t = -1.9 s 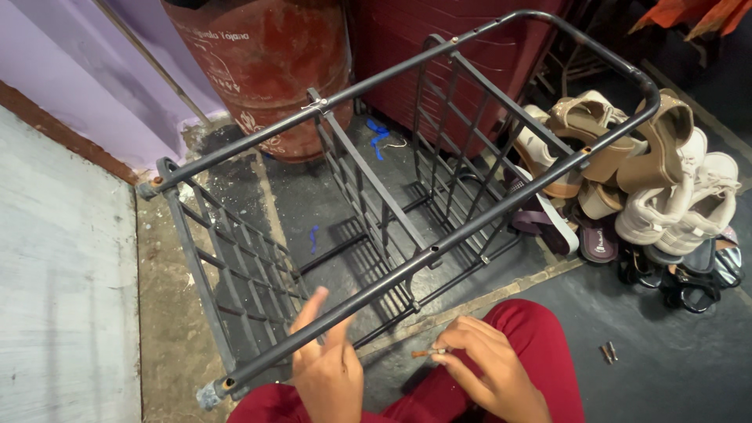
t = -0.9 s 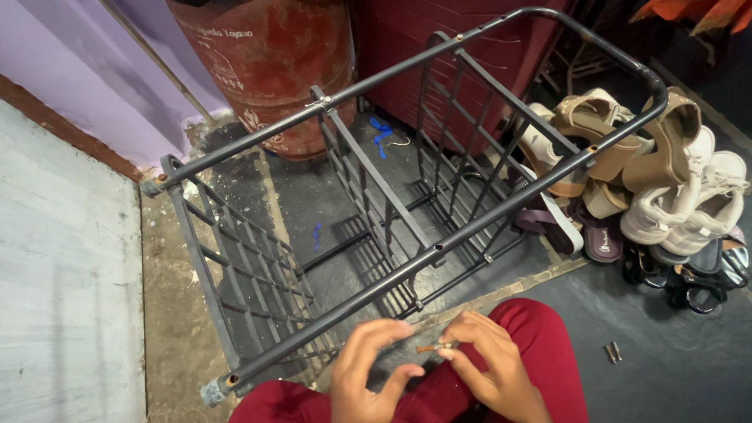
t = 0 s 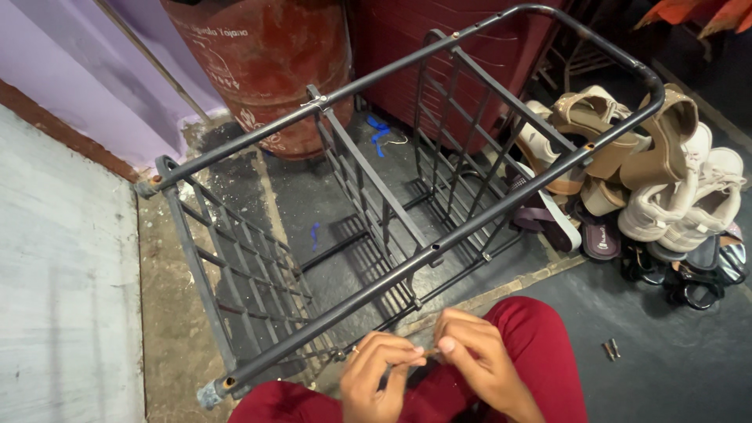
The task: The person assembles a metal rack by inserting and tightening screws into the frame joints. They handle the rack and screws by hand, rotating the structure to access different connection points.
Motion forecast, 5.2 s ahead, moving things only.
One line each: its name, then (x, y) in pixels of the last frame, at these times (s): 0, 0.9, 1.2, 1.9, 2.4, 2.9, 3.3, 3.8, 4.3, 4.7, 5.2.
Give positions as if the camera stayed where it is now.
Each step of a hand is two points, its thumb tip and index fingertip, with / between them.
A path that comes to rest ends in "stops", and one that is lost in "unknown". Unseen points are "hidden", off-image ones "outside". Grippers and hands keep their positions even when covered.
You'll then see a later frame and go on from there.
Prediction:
rusty screw: (430, 351) (431, 347) (420, 342) (425, 343) (423, 343) (422, 343) (426, 344) (421, 338) (426, 341) (425, 347) (584, 342)
left hand: (414, 355)/(411, 353) (415, 351)/(413, 352) (405, 348)/(401, 346) (408, 350)/(407, 348) (406, 350)/(405, 350) (405, 348)/(402, 350) (410, 348)/(407, 350) (407, 345)/(403, 347) (406, 348)/(405, 348) (411, 347)/(409, 349) (387, 338)/(388, 322)
right hand: (441, 340)/(445, 352) (436, 327)/(440, 344) (434, 344)/(431, 345) (436, 320)/(434, 340) (431, 332)/(428, 340) (435, 337)/(427, 332) (433, 326)/(427, 341) (435, 338)/(422, 332) (440, 326)/(427, 343) (427, 336)/(431, 352) (584, 345)/(580, 339)

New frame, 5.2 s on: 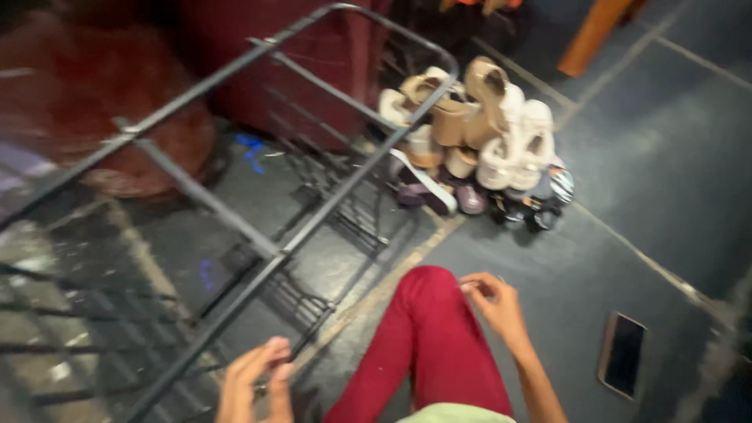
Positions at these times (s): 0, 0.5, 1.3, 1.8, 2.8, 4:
black metal rack: (217, 223) (217, 223) (207, 254) (196, 258) (7, 369) (197, 274)
rusty screw: (465, 283) (506, 273) stops
left hand: (281, 355)/(274, 340) (213, 413)/(211, 387) outside/(108, 422) outside outside outside
right hand: (466, 286)/(462, 281) (509, 267)/(511, 266) (418, 209)/(398, 198) (300, 206)/(299, 216) (117, 280)/(128, 265) (315, 420)/(304, 371)

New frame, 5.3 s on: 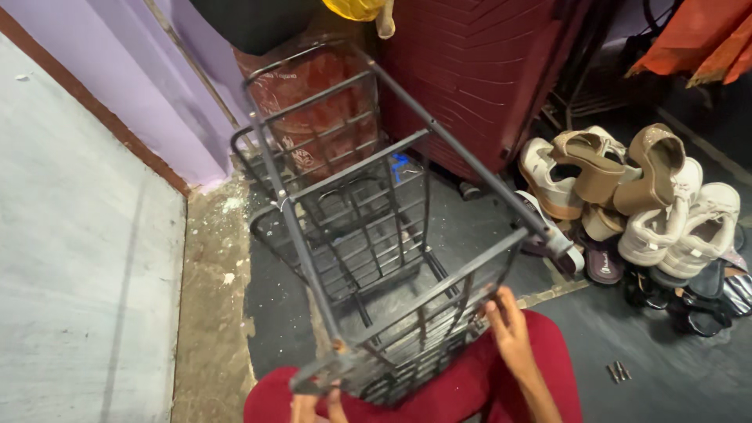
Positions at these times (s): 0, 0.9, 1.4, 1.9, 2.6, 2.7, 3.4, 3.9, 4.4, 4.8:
black metal rack: (364, 229) (351, 214) (370, 208) (373, 206) (366, 210) (369, 210) (373, 211) (378, 210) (383, 209) (389, 209)
left hand: (335, 383)/(329, 376) (501, 303)/(485, 297) (515, 299)/(493, 286) (543, 239)/(529, 195) (509, 243)/(512, 217) (509, 243)/(512, 217) (507, 246)/(512, 219) (505, 246)/(513, 219) (516, 261)/(512, 230) (525, 264)/(511, 231)
right hand: (488, 304)/(484, 292) (479, 235)/(480, 213) (528, 250)/(522, 245) (492, 278)/(500, 256) (490, 247)/(486, 236) (492, 245)/(489, 237) (486, 249)/(501, 248) (488, 254)/(493, 247) (495, 258)/(478, 247) (494, 264)/(493, 258)

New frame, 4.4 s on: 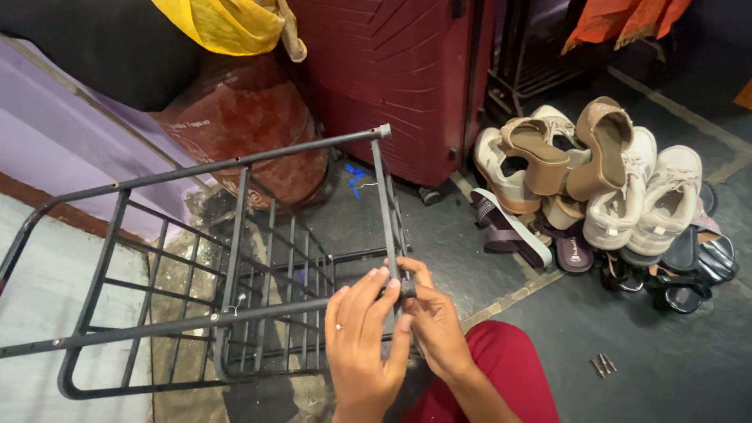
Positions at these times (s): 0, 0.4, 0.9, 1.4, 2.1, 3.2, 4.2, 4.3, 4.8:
black metal rack: (256, 280) (257, 281) (258, 274) (262, 252) (250, 247) stops
left hand: (404, 316)/(392, 284) (413, 319)/(391, 286) (377, 316)/(372, 292) (426, 269)/(410, 258) (423, 259)/(417, 249) (415, 261)/(401, 256) (416, 264)/(411, 261) (414, 264)/(410, 260) (419, 264)/(406, 256)
right hand: (403, 303)/(386, 291) (402, 309)/(402, 301) (434, 279)/(426, 282) (424, 256)/(418, 240) (427, 250)/(425, 235) (413, 250)/(414, 247) stops

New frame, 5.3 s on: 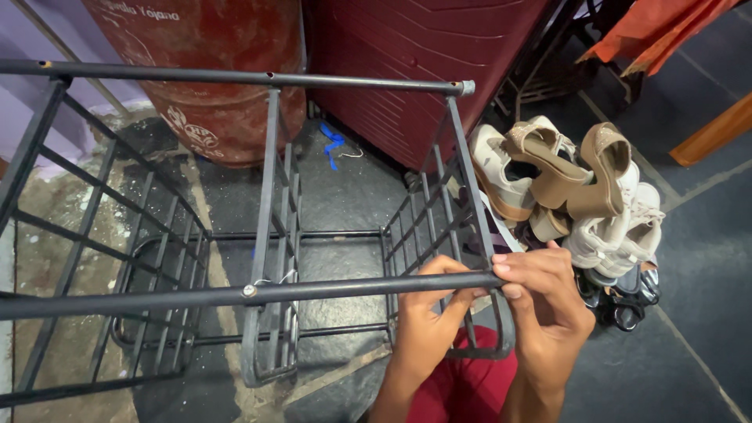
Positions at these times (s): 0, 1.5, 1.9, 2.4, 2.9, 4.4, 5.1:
black metal rack: (276, 241) (277, 245) (278, 245) (279, 246) (269, 257) (291, 305) (302, 288)
left hand: (481, 286)/(482, 281) (486, 294)/(487, 285) (491, 299)/(484, 289) (499, 296)/(483, 291) (475, 313)/(472, 313) outside/(296, 359) (354, 393)/(314, 340)
right hand: (502, 278)/(503, 268) (507, 285)/(509, 280) (507, 286)/(508, 280) (508, 285)/(508, 279) (508, 283)/(509, 272) (336, 347)/(331, 319) (322, 338)/(329, 341)

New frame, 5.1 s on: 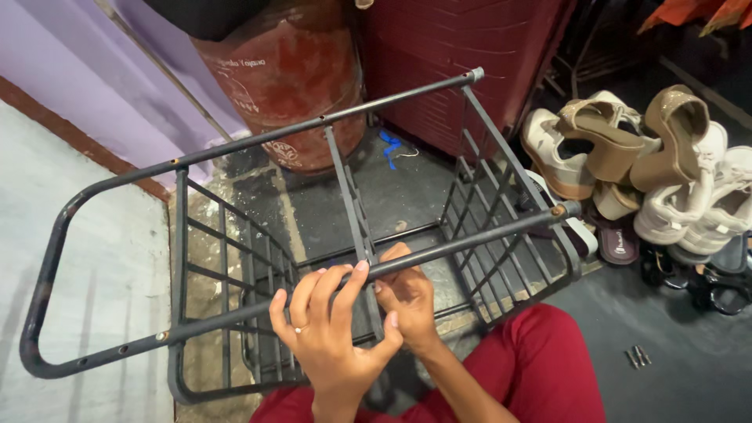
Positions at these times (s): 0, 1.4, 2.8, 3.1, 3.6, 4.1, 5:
black metal rack: (353, 241) (343, 240) (333, 248) (338, 243) (348, 240) (355, 235) (356, 236)
right hand: (371, 282)/(376, 285) (374, 292)/(373, 283) (387, 298)/(383, 286) (391, 304)/(389, 291) (391, 310)/(384, 293) (391, 278)/(391, 265) (415, 295)/(412, 288)

